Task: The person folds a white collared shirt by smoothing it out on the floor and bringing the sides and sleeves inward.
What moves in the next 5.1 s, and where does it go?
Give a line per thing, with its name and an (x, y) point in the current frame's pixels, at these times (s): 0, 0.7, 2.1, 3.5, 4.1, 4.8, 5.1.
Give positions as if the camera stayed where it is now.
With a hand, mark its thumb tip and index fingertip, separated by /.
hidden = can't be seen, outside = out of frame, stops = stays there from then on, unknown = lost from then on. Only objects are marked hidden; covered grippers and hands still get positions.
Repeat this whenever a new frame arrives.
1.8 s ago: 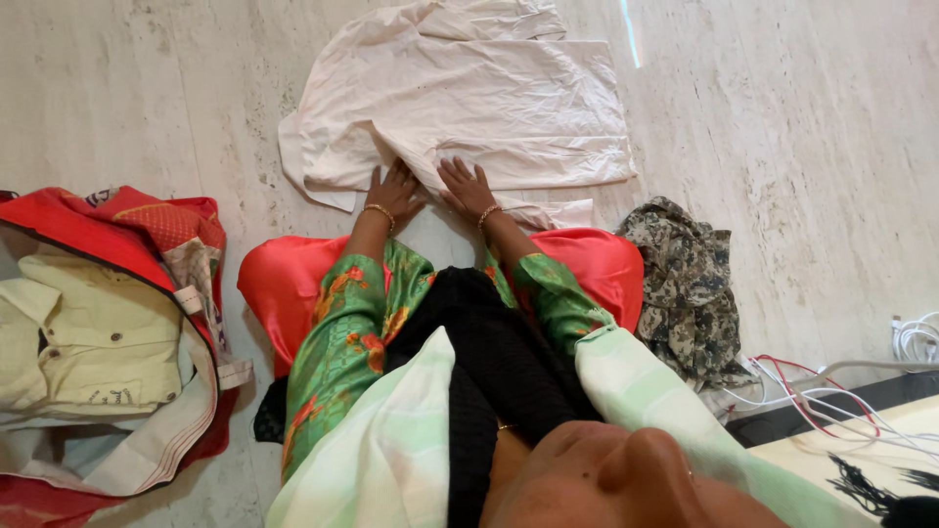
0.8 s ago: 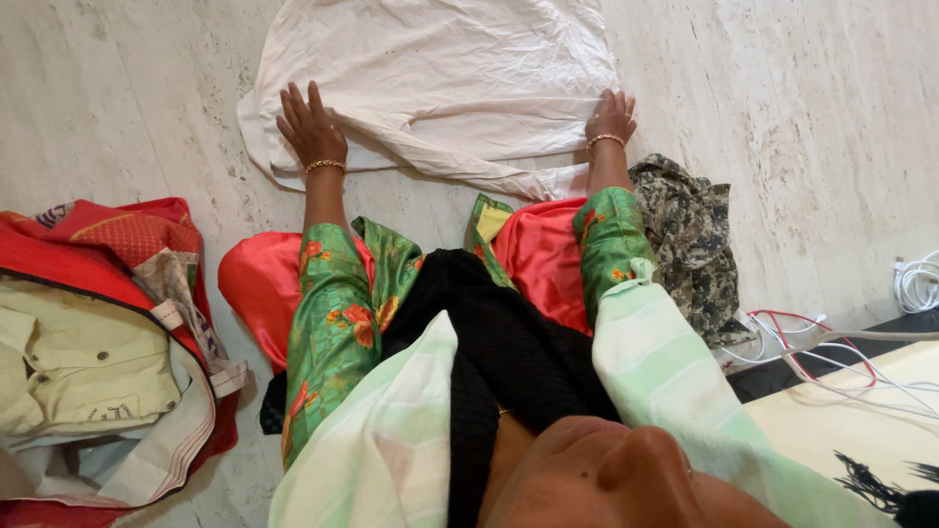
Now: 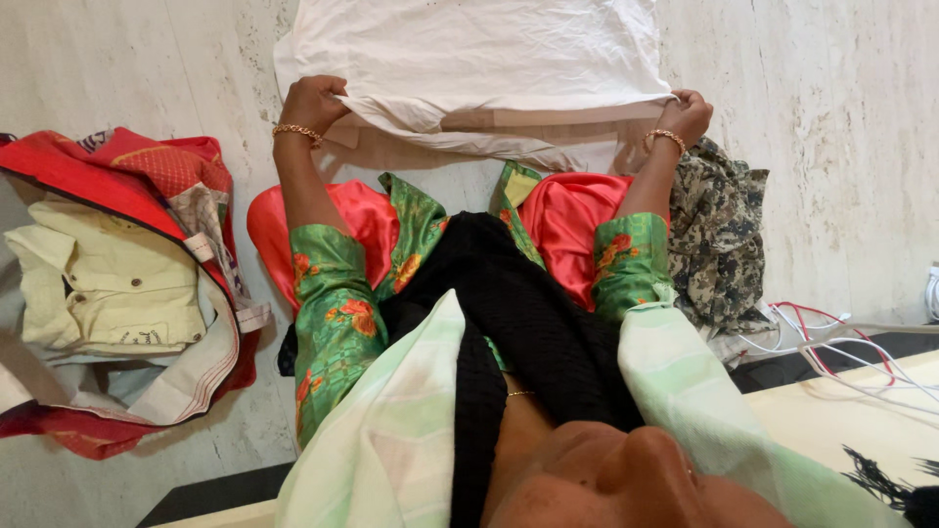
white collared shirt: (472, 53) (482, 48) (469, 80) (475, 75) (470, 58) (483, 47) (476, 53)
left hand: (346, 99)/(343, 89) (359, 83)/(356, 76) (423, 170)/(403, 140) (369, 109)/(343, 100) (371, 88)/(366, 85) (359, 88)/(356, 85) (359, 85)/(361, 88)
right hand: (676, 98)/(677, 92) (580, 91)/(637, 43) (554, 163)/(570, 144) (605, 131)/(640, 106) (677, 92)/(692, 83) (642, 111)/(655, 111) (687, 87)/(684, 90)

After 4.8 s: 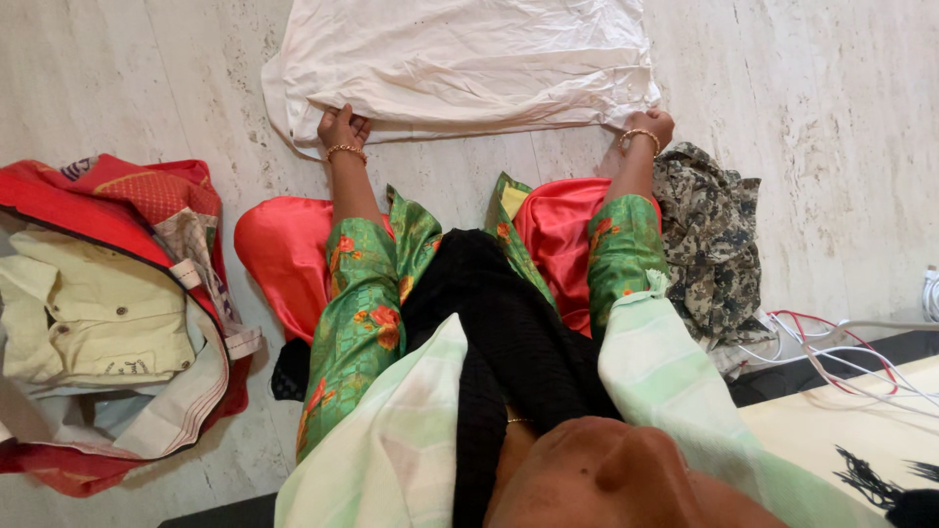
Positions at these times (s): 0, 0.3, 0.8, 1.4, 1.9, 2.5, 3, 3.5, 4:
white collared shirt: (467, 53) (461, 59) (459, 72) (457, 70) (457, 64) (460, 60) (456, 56) (451, 65) (454, 54)
left hand: (346, 96)/(344, 94) (346, 94)/(348, 97) (344, 100)/(344, 107) (352, 106)/(351, 113) (338, 83)/(336, 89) (350, 116)/(343, 118) (348, 109)/(343, 115) (346, 112)/(341, 116) (345, 119)/(339, 122)
right hand: (627, 112)/(640, 112) (670, 88)/(667, 90) (608, 127)/(631, 122) (608, 115)/(626, 118) (650, 59)/(654, 64) (646, 72)/(669, 53) (624, 91)/(634, 83) (633, 70)/(639, 67) (528, 121)/(517, 109)

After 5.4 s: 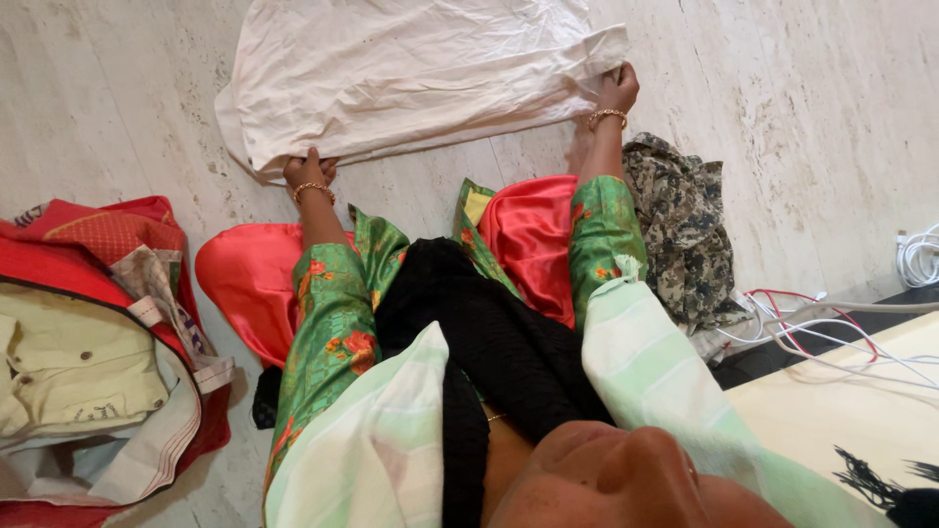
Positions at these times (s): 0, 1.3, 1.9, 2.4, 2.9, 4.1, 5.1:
left hand: (311, 145)/(314, 149) (397, 150)/(356, 124) (393, 151)/(358, 123) (375, 159)/(336, 137) (446, 165)/(434, 131) (367, 137)/(329, 114) (375, 138)/(343, 113)
right hand: (607, 57)/(608, 51) (490, 104)/(515, 79) (450, 135)/(468, 101) (503, 133)/(528, 110) (447, 142)/(465, 108) (532, 96)/(561, 79) (523, 99)/(552, 78)

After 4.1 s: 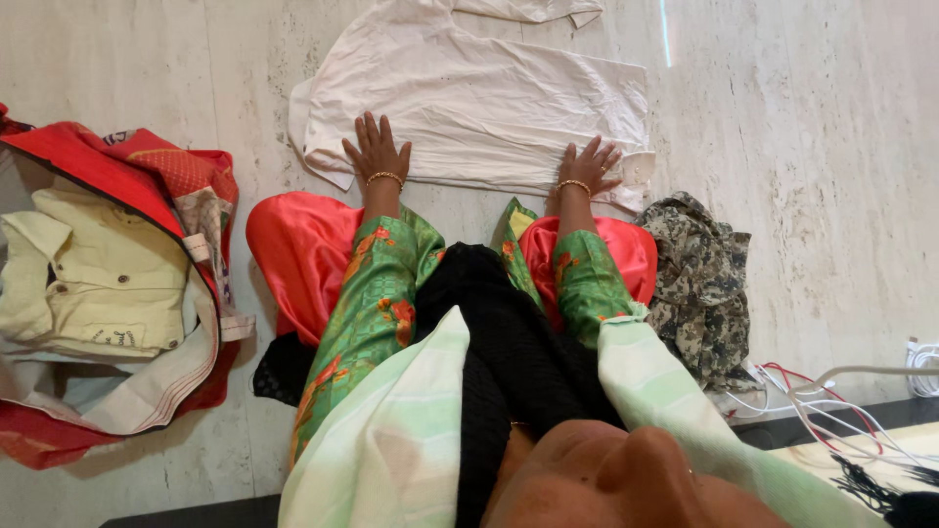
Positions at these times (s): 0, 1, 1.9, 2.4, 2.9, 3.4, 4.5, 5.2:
left hand: (410, 142)/(380, 114) (417, 145)/(394, 116) (461, 147)/(445, 110) (404, 128)/(372, 102) (439, 131)/(411, 95) (482, 173)/(480, 135) (480, 164)/(475, 133) (485, 171)/(473, 131)
right hand: (570, 141)/(601, 132) (561, 142)/(592, 130) (487, 155)/(507, 124) (542, 138)/(572, 121) (524, 134)/(554, 109) (474, 151)/(488, 120) (468, 149)/(479, 116) (475, 101)/(483, 71)

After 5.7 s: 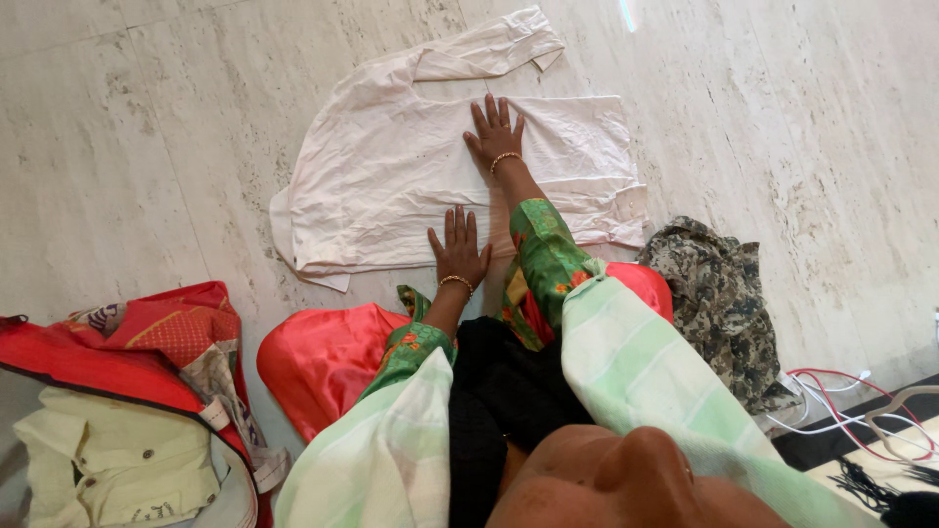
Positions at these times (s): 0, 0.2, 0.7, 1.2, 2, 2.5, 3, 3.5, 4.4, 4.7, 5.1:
left hand: (490, 245)/(468, 213) (490, 244)/(469, 212) (488, 241)/(467, 208) (490, 242)/(468, 210) (488, 245)/(468, 212) (485, 248)/(465, 215) (488, 243)/(469, 212) (484, 241)/(476, 209) (404, 219)/(376, 197) (405, 220)/(376, 200) (371, 220)/(329, 208)
right hand: (466, 135)/(474, 103) (463, 130)/(474, 100) (488, 178)/(503, 147) (525, 126)/(546, 97) (569, 135)/(589, 112) (570, 123)/(599, 101) (436, 211)/(439, 175) (477, 240)/(485, 206) (527, 208)/(558, 190) (526, 205)/(555, 185) (571, 196)/(611, 188)

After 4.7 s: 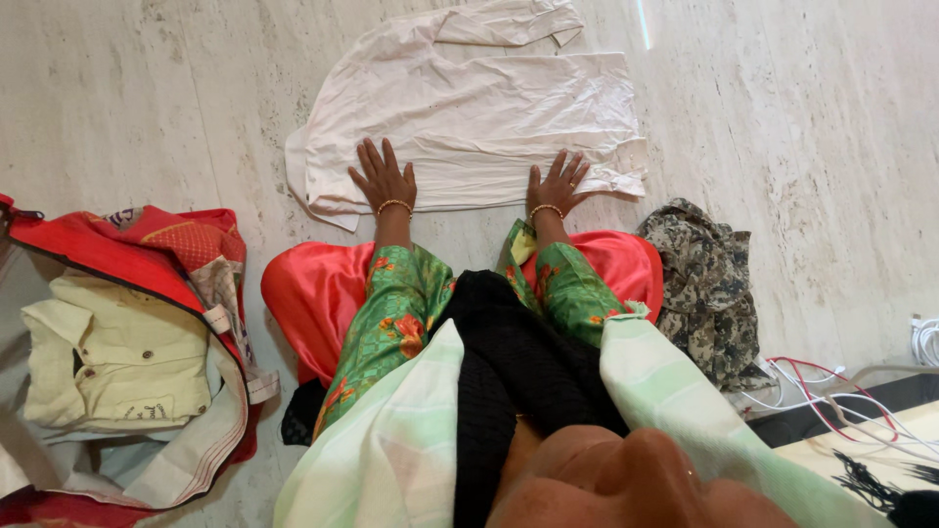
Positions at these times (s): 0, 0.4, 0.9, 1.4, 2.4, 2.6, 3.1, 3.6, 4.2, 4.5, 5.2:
left hand: (410, 165)/(383, 139) (375, 160)/(334, 141) (360, 159)/(320, 147) (362, 169)/(328, 154) (434, 160)/(409, 132) (401, 155)/(366, 134) (398, 149)/(358, 125) (467, 165)/(452, 127) (471, 181)/(459, 141) (474, 183)/(459, 145) (475, 185)/(463, 148)
right hand: (534, 166)/(566, 149) (580, 162)/(621, 159) (593, 159)/(632, 159) (584, 152)/(623, 144) (492, 157)/(511, 125) (535, 144)/(565, 120) (538, 141)/(575, 118) (464, 130)/(483, 98) (403, 76)/(406, 44) (383, 67)/(390, 37) (363, 37)/(373, 8)

